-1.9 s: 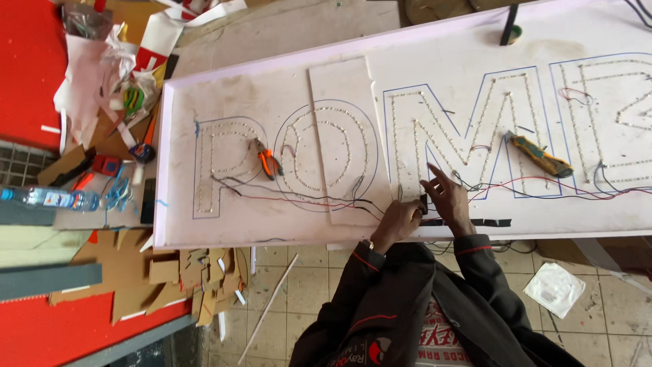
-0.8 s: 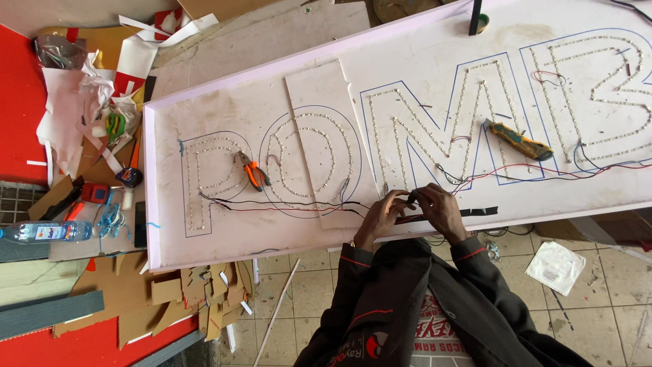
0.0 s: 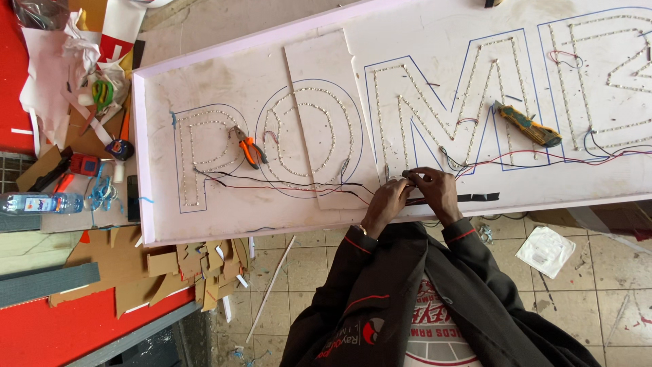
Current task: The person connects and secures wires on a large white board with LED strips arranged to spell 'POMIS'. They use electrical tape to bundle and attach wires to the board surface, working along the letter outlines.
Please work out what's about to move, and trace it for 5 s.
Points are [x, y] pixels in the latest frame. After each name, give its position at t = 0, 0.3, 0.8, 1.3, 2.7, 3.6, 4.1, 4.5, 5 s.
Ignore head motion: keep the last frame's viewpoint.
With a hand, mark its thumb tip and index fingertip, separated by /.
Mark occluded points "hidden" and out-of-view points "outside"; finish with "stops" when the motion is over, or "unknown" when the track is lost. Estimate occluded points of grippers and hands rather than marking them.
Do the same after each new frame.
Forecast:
short piece of black tape: [407, 176] [408, 178] [408, 191] [412, 177] [410, 182] [414, 177] [408, 185] [408, 184] [412, 180]
right hand: [411, 174]/[412, 172] [411, 176]/[409, 167] [411, 194]/[410, 186] [412, 174]/[413, 174] [415, 183]/[413, 183] [417, 171]/[419, 169] [414, 191]/[412, 183] [411, 179]/[414, 181] [413, 178]/[414, 180]

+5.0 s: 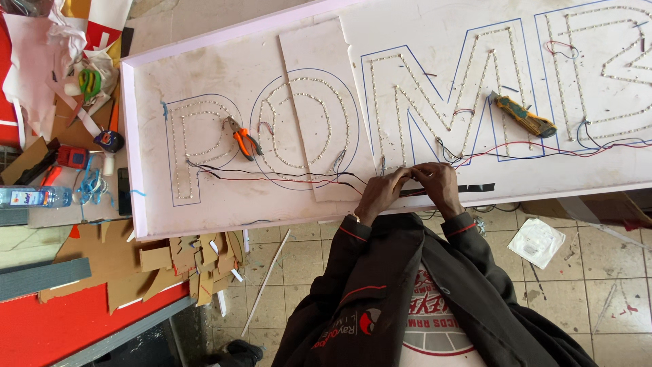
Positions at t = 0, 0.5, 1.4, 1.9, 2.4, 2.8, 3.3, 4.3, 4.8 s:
left hand: [406, 178]/[410, 171] [402, 174]/[408, 176] [408, 177]/[407, 174] [408, 175]/[409, 175] [403, 176]/[406, 180] [404, 180]/[410, 179] [401, 183]/[406, 181] [400, 181]/[403, 185] [357, 174]/[365, 163]
right hand: [409, 169]/[410, 171] [421, 185]/[409, 175] [409, 174]/[411, 173] [413, 173]/[412, 172] [410, 182]/[410, 174] [410, 183]/[412, 185] [409, 177]/[408, 175] [409, 182]/[408, 182] [412, 178]/[412, 169]

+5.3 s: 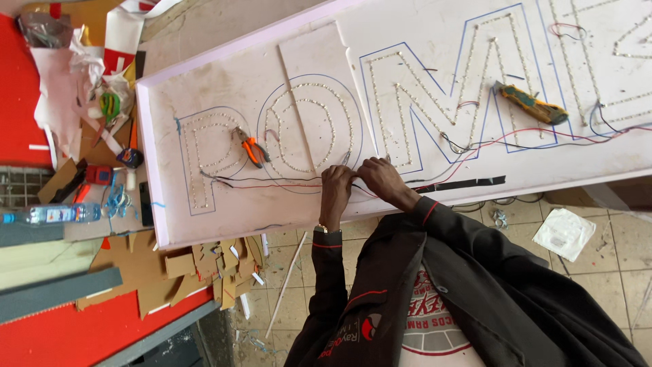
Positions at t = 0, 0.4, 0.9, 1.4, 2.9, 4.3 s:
red and black wires: [392, 189] [390, 189] [393, 189] [412, 181] stops
piece of black tape: [426, 189] [426, 189] [426, 189] [419, 186] [409, 188] [426, 176]
left hand: [356, 179]/[357, 176] [353, 176]/[355, 174] [377, 189]/[376, 187] [406, 194]/[406, 187] [400, 194]/[399, 195] [410, 179]/[412, 182]
right hand: [358, 175]/[361, 175] [355, 175]/[358, 175] [392, 163]/[396, 165] [429, 194]/[426, 193] [408, 198]/[403, 190] [420, 195]/[418, 188]

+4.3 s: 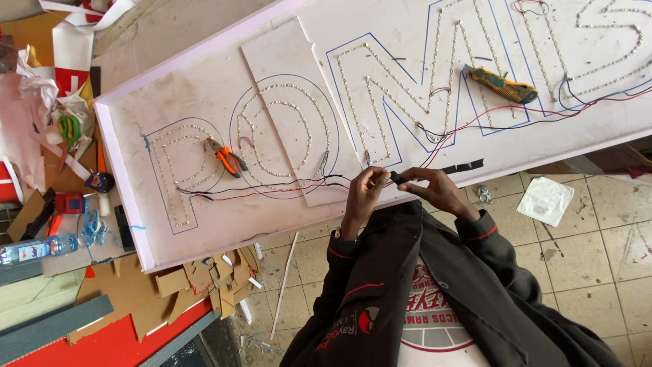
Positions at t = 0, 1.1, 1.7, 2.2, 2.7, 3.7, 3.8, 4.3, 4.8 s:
piece of black tape: [396, 177] [397, 173] [392, 160] [382, 165] [384, 171] [392, 185] [391, 184] [391, 172] [393, 173]
left hand: [387, 173]/[389, 176] [392, 174]/[392, 174] [384, 164]/[384, 163] [378, 172]/[373, 160] [382, 173]/[382, 164] [381, 170]/[387, 170] [380, 172]/[386, 170] [390, 176]/[388, 176] [394, 177]/[397, 174]
right hand: [398, 188]/[396, 181] [400, 181]/[401, 176] [392, 164]/[393, 164] [388, 169]/[386, 165] [386, 172]/[385, 168] [406, 170]/[395, 164] [397, 176]/[391, 168] [394, 161]/[390, 159] [396, 160]/[394, 159]

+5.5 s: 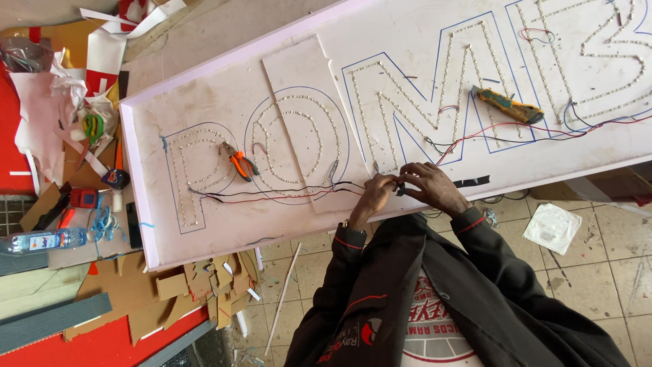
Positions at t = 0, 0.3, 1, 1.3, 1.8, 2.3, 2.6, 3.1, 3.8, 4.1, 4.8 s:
piece of black tape: [399, 188] [403, 179] [405, 172] [406, 169] [400, 174] [401, 183] [408, 174] [405, 170] [409, 181] stops
right hand: [403, 187]/[402, 182] [405, 175]/[408, 179] [406, 170]/[408, 169] [408, 171]/[409, 169] [405, 173]/[403, 159] [404, 184]/[405, 177] [410, 172]/[413, 173] [406, 170]/[408, 169] [410, 159]/[411, 154] [409, 180]/[404, 170] [410, 174]/[413, 175]

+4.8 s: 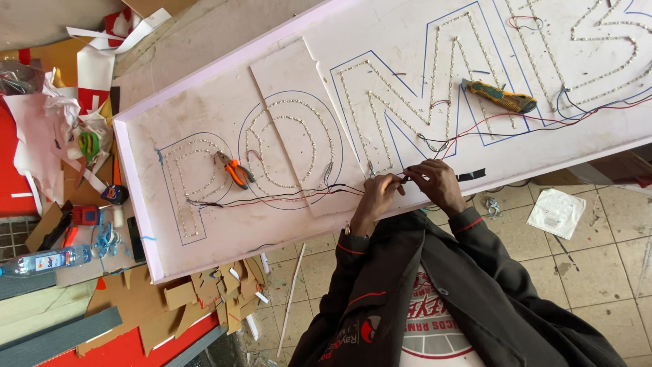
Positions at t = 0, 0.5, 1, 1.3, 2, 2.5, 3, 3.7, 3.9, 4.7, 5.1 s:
long strip of black tape: [469, 176] [469, 176] [469, 176] [469, 176] [469, 176] [469, 176] [469, 176] [469, 176] [469, 176] [469, 176] [487, 170]
left hand: [398, 182]/[404, 183] [406, 184]/[400, 180] [399, 188]/[401, 186] [399, 179]/[401, 184] [398, 188]/[404, 187] [394, 188]/[404, 188] [401, 190]/[405, 190] [399, 187]/[400, 187] [398, 184]/[400, 176] [486, 175]/[480, 171] [488, 169]/[483, 170]
right hand: [404, 174]/[408, 174] [402, 173]/[407, 173] [460, 140]/[449, 156] [432, 166]/[431, 174] [411, 199]/[410, 195] [402, 187]/[403, 186] [406, 180]/[404, 181] [405, 184]/[402, 179] [436, 163]/[431, 174] [620, 122]/[610, 121] [533, 152]/[527, 149]

